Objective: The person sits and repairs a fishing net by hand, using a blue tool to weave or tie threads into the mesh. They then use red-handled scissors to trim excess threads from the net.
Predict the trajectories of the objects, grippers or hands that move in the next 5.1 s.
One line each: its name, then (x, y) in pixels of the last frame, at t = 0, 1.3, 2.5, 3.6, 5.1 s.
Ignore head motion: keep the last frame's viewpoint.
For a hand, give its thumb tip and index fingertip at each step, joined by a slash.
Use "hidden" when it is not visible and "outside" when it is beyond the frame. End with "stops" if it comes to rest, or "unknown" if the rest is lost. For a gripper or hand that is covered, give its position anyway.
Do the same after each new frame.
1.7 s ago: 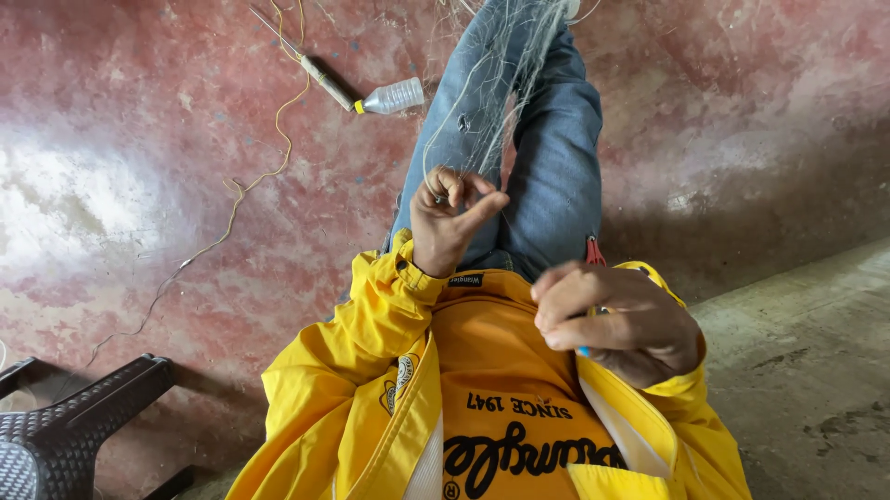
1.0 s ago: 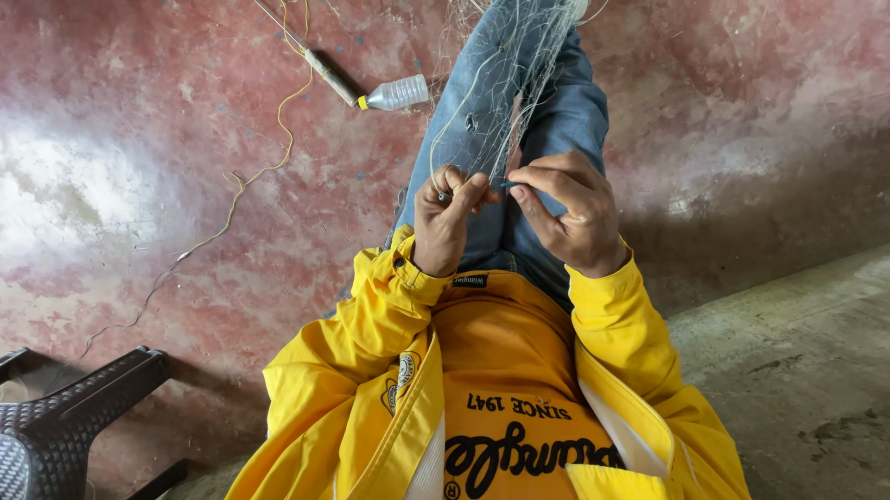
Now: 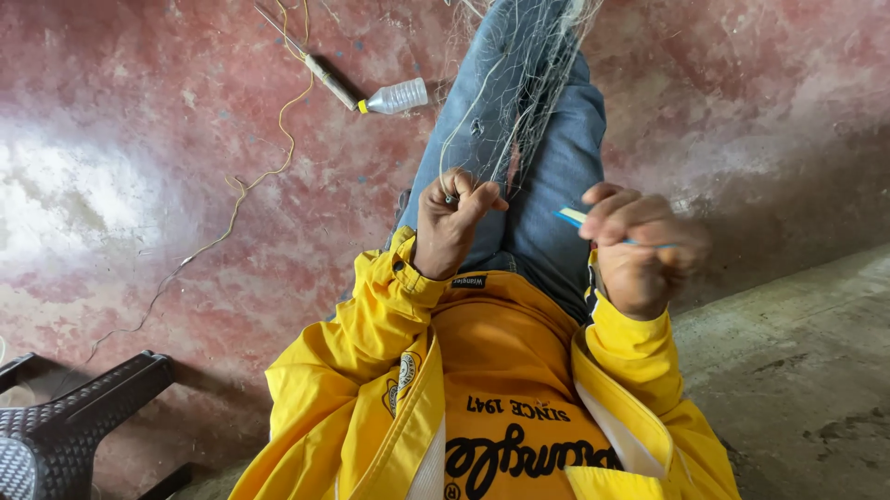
blue netting needle: (598, 228) (521, 186) (620, 342) (540, 225) (494, 224)
clear mesh fishing net: (512, 89) (530, 86) (515, 94) (470, 111) (493, 118)
left hand: (495, 189)/(469, 218) (508, 179)/(492, 202) (516, 173)/(510, 176) (426, 181)/(437, 183) (456, 201)/(469, 200)
right hand: (652, 263)/(633, 250) (527, 187)/(510, 169) (624, 363)/(593, 368) (533, 230)/(524, 218) (495, 215)/(498, 222)

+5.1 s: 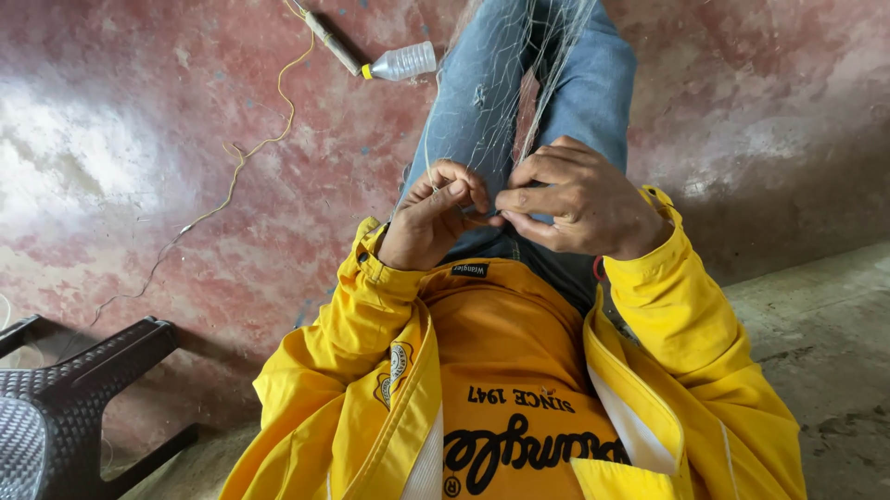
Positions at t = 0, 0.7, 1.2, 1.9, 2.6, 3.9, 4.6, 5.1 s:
blue netting needle: (503, 214) (532, 177) (497, 220) (513, 238) (596, 291) (592, 169) (613, 106) (599, 182)
clear mesh fishing net: (508, 94) (490, 88) (490, 88) (472, 76) (480, 74) (492, 77) (491, 76) (479, 75)
left hand: (463, 186)/(477, 185) (452, 175)/(464, 174) (449, 174)/(461, 171) (431, 164)/(444, 159) (486, 188)/(455, 164) (470, 171)/(465, 166) (491, 191)/(470, 174) (461, 172)/(458, 150)
right hand: (504, 205)/(507, 213) (516, 181)/(527, 192) (496, 217)/(494, 218) (505, 267)/(487, 249) (579, 283)/(554, 254) (627, 178)/(597, 165) (642, 96)/(623, 93) (620, 161)/(593, 164)

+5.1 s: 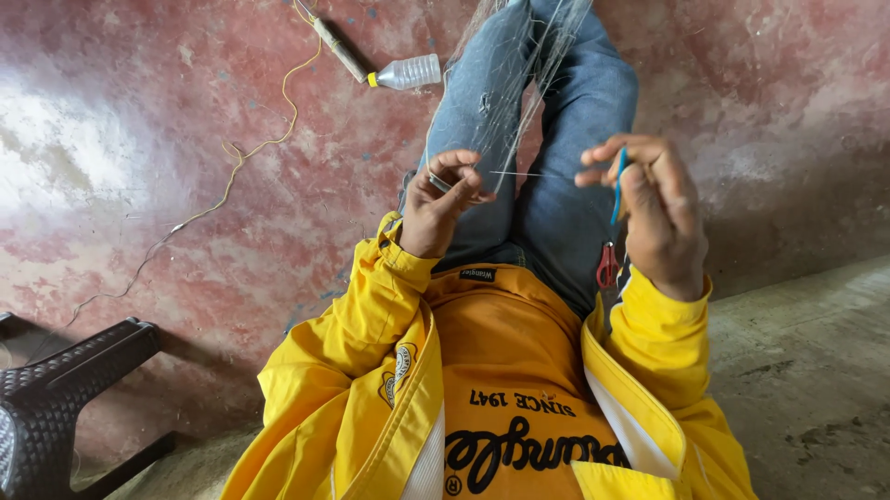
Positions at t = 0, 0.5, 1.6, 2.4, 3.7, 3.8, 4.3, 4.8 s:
blue netting needle: (619, 187) (551, 262) (498, 259) (518, 214) (534, 205) (537, 211) (519, 253) (499, 260)
clear mesh fishing net: (498, 86) (476, 83) (499, 100) (509, 100) (505, 99) (504, 100) (505, 102) (513, 103)
left hand: (475, 178)/(473, 157) (417, 166)/(421, 169) (475, 216)/(447, 199) (454, 199)/(466, 196) (474, 200)/(470, 193) (475, 198)/(472, 190) (485, 207)/(477, 201) (504, 221)/(490, 216)
right hand: (641, 168)/(612, 171) (562, 268)/(543, 257) (504, 263)/(495, 258) (514, 217)/(510, 204) (539, 212)/(527, 194) (513, 216)/(517, 189) (492, 237)/(489, 229) (488, 245)/(484, 241)

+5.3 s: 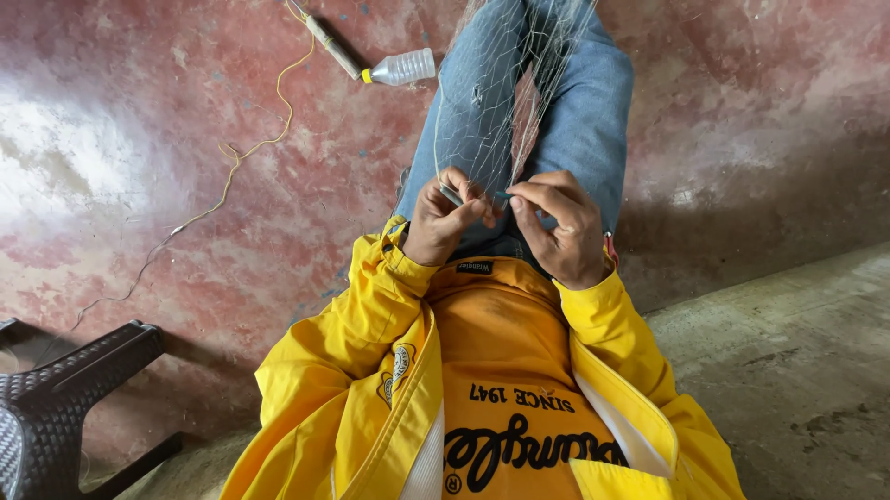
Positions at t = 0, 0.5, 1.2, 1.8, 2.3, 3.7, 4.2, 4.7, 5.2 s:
blue netting needle: (509, 196) (492, 206) (540, 259) (550, 228) (578, 230) (599, 249) (554, 232) (544, 233) (565, 269)
left hand: (486, 207)/(470, 204) (484, 201)/(474, 198) (483, 195)/(473, 194) (495, 205)/(469, 199) (498, 204)/(469, 199) (477, 186)/(453, 185) (481, 190)/(455, 187) (482, 193)/(458, 188) (496, 198)/(461, 189)
right hand: (517, 194)/(507, 189) (495, 208)/(486, 195) (547, 304)/(529, 287) (576, 247)/(579, 237) (606, 235)/(594, 218) (609, 254)/(590, 247) (542, 248)/(529, 219) (522, 255)/(521, 232) (544, 279)/(530, 273)

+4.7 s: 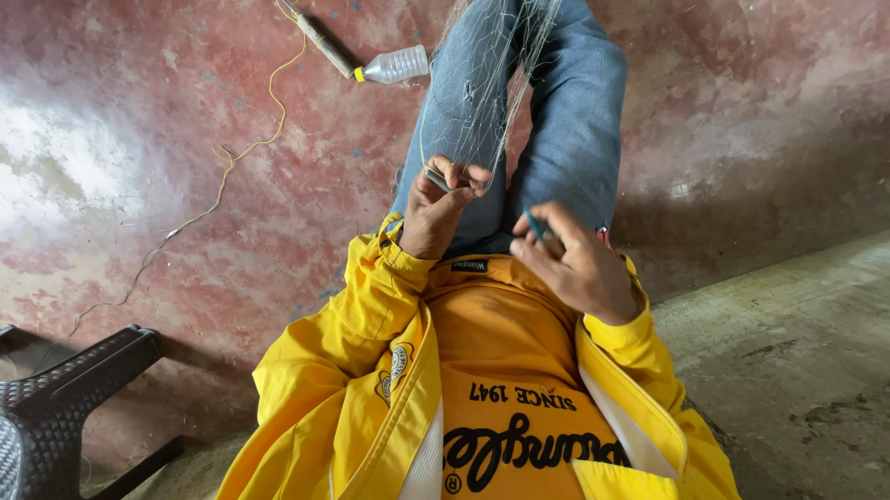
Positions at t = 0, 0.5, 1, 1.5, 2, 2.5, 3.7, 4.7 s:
blue netting needle: (538, 229) (559, 265) (575, 283) (593, 303) (598, 233) (579, 200) (497, 185) (640, 298)
clear mesh fishing net: (480, 86) (479, 87) (482, 86) (480, 83) (399, 64) (438, 87) (484, 92) (476, 88)
left hand: (476, 190)/(451, 186) (489, 195)/(454, 187) (491, 190)/(455, 188) (490, 183)/(453, 186) (379, 162)/(354, 183) (414, 197)/(396, 201) (438, 201)/(432, 205) (434, 184)/(426, 190)
right hand: (516, 252)/(515, 229) (538, 275)/(524, 270) (535, 289)/(523, 283) (536, 306)/(528, 297) (567, 223)/(557, 223) (567, 203)/(551, 180) (502, 182)/(494, 179) (644, 306)/(610, 309)

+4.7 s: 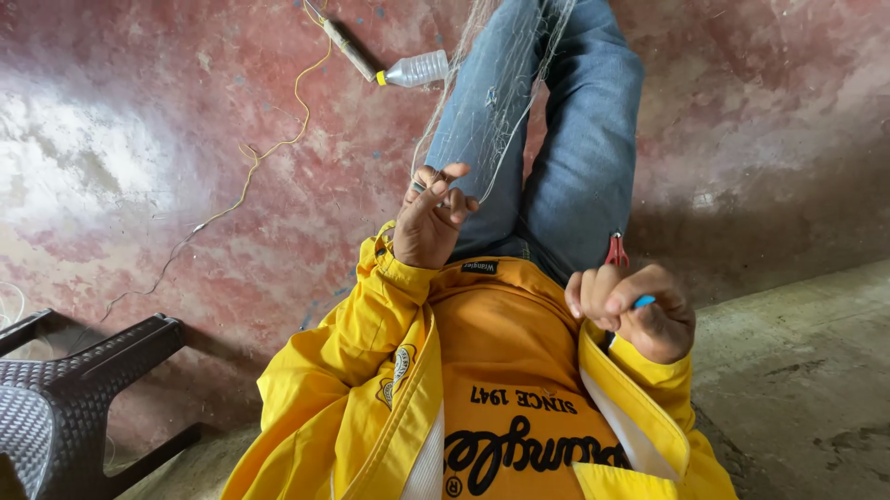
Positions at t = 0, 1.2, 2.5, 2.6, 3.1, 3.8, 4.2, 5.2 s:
blue netting needle: (640, 303) (524, 198) (590, 199) (662, 209) (548, 240) (607, 264) (554, 290) hidden
clear mesh fishing net: (487, 92) (508, 93) (504, 89) (503, 88) (500, 89) (502, 92) (509, 87) (520, 80)
left hand: (443, 185)/(435, 191) (492, 202)/(461, 205) (482, 193)/(456, 201) (476, 186)/(453, 197) (467, 185)/(451, 190) (490, 193)/(462, 189) (500, 187)/(489, 169) (472, 198)/(475, 193)
right hand: (643, 311)/(609, 313) (531, 205)/(531, 174) (593, 201)/(571, 199) (671, 217)/(655, 209) (530, 243)/(531, 229) (573, 263)/(559, 263) (514, 291)/(503, 288) (473, 279)/(448, 263)

